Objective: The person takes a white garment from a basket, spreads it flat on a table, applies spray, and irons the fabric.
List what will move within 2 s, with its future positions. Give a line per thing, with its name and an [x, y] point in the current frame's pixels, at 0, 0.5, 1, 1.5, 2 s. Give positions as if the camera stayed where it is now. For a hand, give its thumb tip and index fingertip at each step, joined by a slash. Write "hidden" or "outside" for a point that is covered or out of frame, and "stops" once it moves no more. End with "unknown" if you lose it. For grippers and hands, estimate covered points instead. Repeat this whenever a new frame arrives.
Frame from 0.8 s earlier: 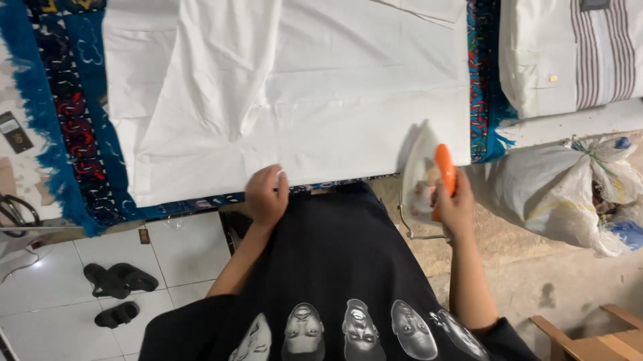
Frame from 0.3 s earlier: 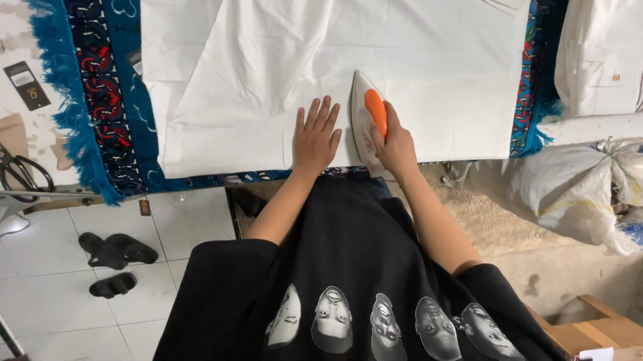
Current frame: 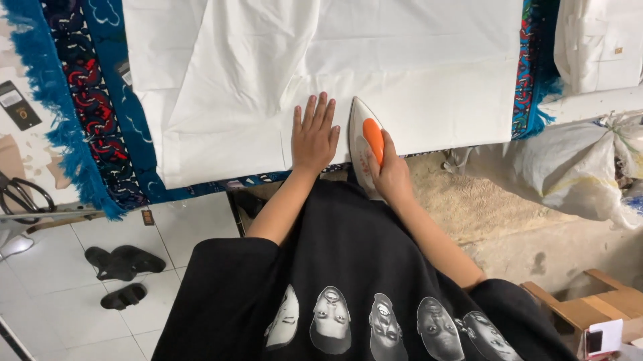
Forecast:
white iron with orange handle: [367, 145] [368, 150] [368, 133] [468, 128] [446, 135]
right hand: [368, 150]/[383, 129] [370, 158]/[385, 138] [369, 140]/[382, 134] [472, 138]/[481, 137] [445, 144]/[447, 147]

